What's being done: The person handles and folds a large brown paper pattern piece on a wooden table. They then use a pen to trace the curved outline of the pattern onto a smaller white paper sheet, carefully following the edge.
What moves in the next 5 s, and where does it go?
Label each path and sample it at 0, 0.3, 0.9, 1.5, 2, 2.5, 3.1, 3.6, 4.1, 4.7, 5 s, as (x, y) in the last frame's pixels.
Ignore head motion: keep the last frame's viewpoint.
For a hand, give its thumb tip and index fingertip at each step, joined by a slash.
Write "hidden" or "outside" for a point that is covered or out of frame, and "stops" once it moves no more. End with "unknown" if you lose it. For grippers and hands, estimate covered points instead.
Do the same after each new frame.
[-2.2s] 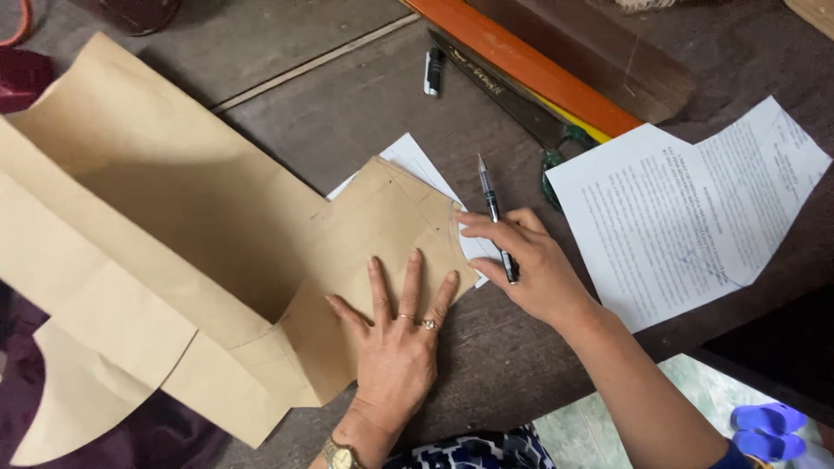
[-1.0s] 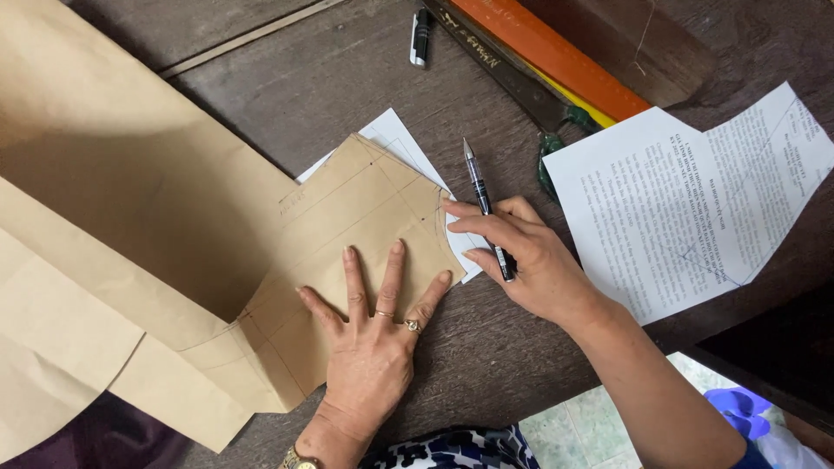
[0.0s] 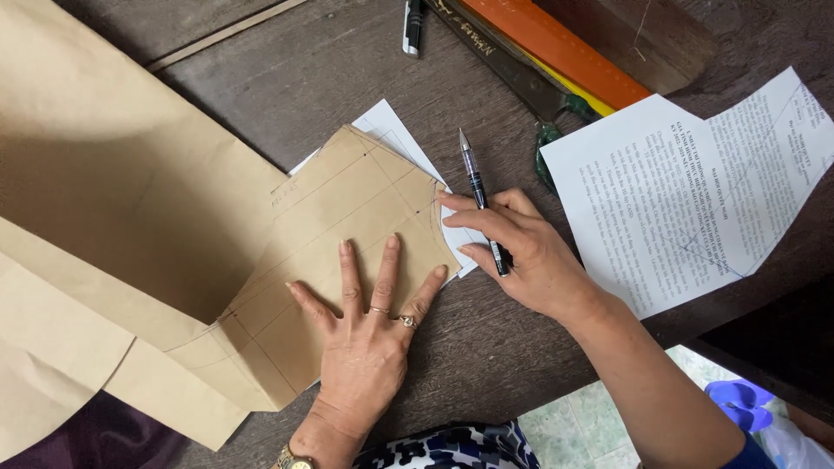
left hand: (395, 321)/(443, 268) (397, 319)/(443, 268) (409, 325)/(447, 270) (418, 304)/(446, 266) stops
right hand: (463, 248)/(446, 222) (464, 249)/(446, 222) (463, 249)/(445, 222) (463, 248)/(447, 223) (463, 247)/(446, 222) (462, 247)/(446, 223) (465, 247)/(447, 223) (461, 249)/(447, 223) (460, 248)/(446, 223) (460, 248)/(447, 224) (450, 260)/(446, 222)

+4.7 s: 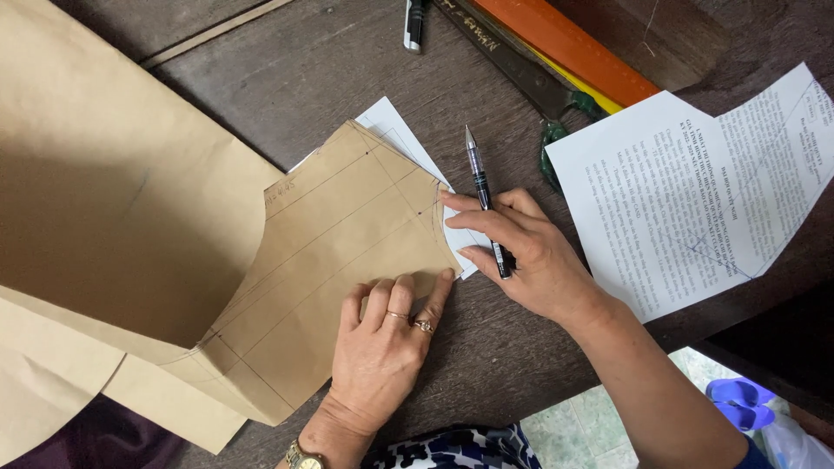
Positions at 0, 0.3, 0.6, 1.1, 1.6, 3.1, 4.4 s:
left hand: (420, 306)/(450, 270) (419, 305)/(451, 270) (419, 307)/(449, 270) (420, 310)/(450, 271) (422, 309)/(450, 271) (388, 333)/(404, 303) (398, 332)/(418, 298)
right hand: (464, 249)/(451, 225) (454, 261)/(450, 223) stops

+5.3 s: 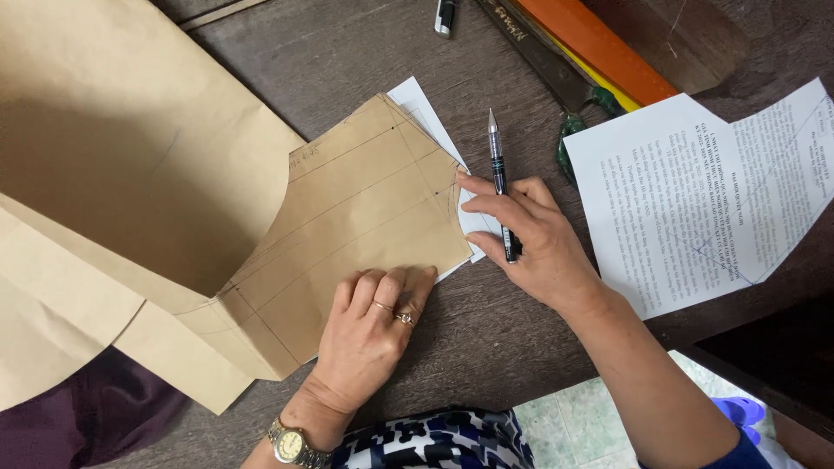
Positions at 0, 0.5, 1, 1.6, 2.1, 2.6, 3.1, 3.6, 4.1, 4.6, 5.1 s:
black pen: (500, 185) (501, 184) (501, 184) (501, 183) (501, 183) (502, 184) (501, 187) (502, 187) (502, 187) (575, 178) (569, 189)
left hand: (408, 300)/(432, 267) (407, 301)/(434, 269) (406, 301)/(433, 269) (401, 299)/(426, 272) (402, 300)/(426, 272) (418, 303)/(428, 268) (413, 265)/(447, 212) (415, 263)/(454, 185) (423, 292)/(453, 191) (422, 290)/(453, 202) (426, 284)/(457, 214)
right hand: (469, 235)/(465, 209) (465, 241)/(466, 208) (463, 242)/(466, 208) (465, 242)/(466, 210) (465, 241)/(465, 209) (465, 242)/(468, 210) (466, 243)/(465, 210) (468, 239)/(470, 212) (468, 242)/(470, 211) (562, 188)/(540, 148) (523, 186)/(532, 175)

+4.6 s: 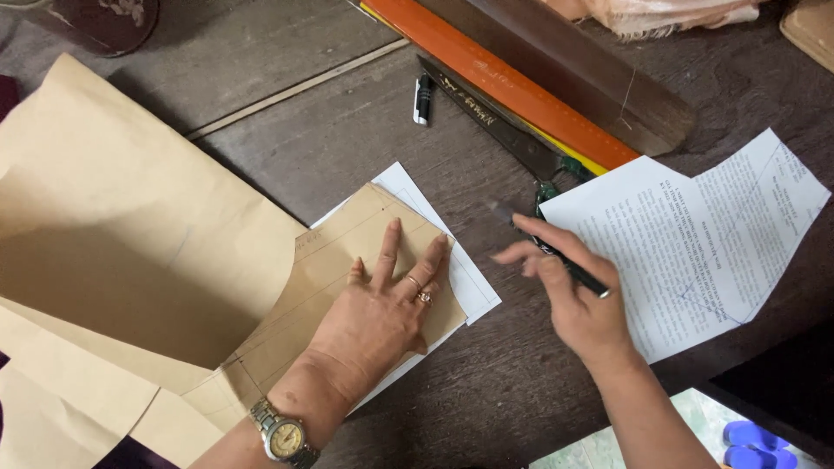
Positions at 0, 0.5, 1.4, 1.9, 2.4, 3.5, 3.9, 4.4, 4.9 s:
black pen: (550, 250) (547, 258) (520, 251) stops
right hand: (538, 262)/(517, 223) (504, 257)/(511, 247) (486, 243)/(483, 234) (485, 243)/(483, 235) (485, 243)/(483, 234) stops

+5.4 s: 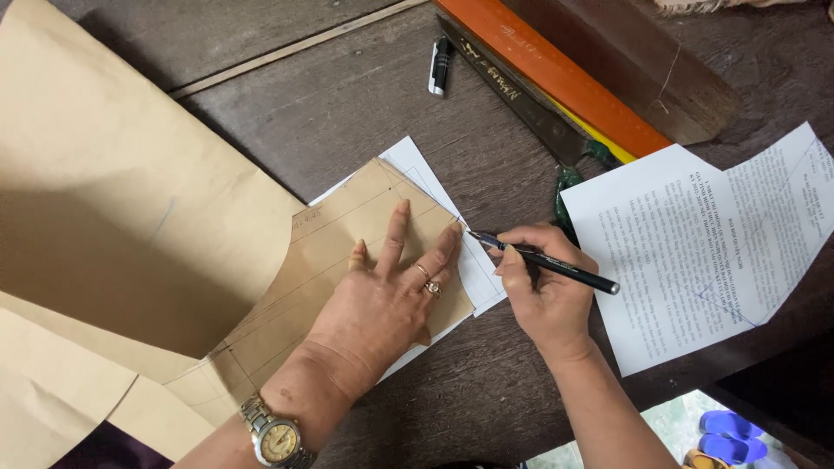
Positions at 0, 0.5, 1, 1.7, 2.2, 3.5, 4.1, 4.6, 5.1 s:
black pen: (543, 261) (538, 263) (542, 259) (540, 261) (544, 254) (545, 255) (537, 267) (532, 280) (532, 279)
left hand: (411, 313)/(443, 271) (426, 337)/(454, 270) (427, 340)/(455, 272) (427, 340)/(456, 269) (427, 340)/(454, 272) (427, 341)/(455, 274) (427, 339)/(454, 267) (427, 335)/(453, 266) (423, 328)/(445, 288)
right hand: (508, 251)/(504, 236) (503, 254)/(498, 242) (507, 246)/(502, 235) (506, 254)/(498, 239) (509, 243)/(506, 231) (508, 242)/(505, 232) (501, 253)/(498, 243) (497, 266)/(493, 257) (495, 267)/(492, 256)

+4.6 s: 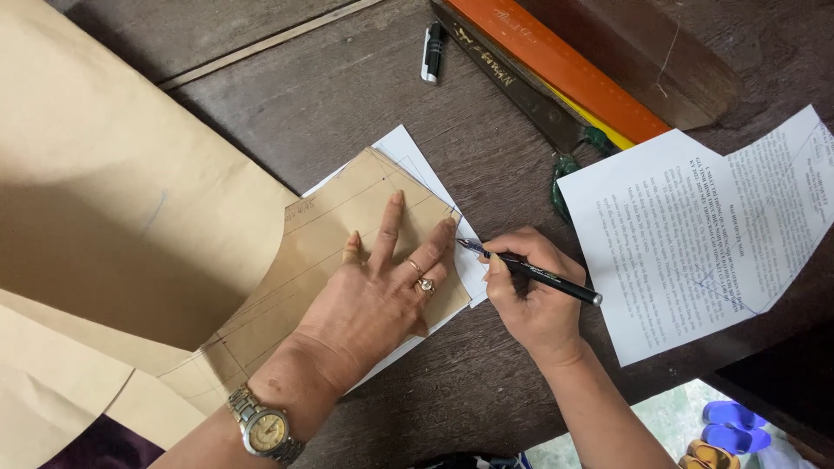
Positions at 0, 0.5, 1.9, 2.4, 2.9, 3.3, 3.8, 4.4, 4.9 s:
black pen: (529, 270) (529, 269) (516, 291) (522, 301) (518, 291) (519, 290) (520, 291) (529, 310) (538, 324)
left hand: (425, 327)/(451, 258) (421, 320)/(443, 279) (424, 319)/(454, 277) (415, 309)/(450, 288) (407, 306)/(455, 287) (411, 307)/(459, 286) (412, 308)/(459, 285) (410, 312)/(457, 296) (406, 312)/(464, 294)
right hand: (494, 256)/(490, 247) (491, 257)/(488, 247) (485, 274)/(484, 259) (488, 282)/(485, 271) (488, 275)/(484, 263) (487, 273)/(485, 260) (486, 275)/(483, 261) (495, 293)/(490, 284) (504, 306)/(499, 298)

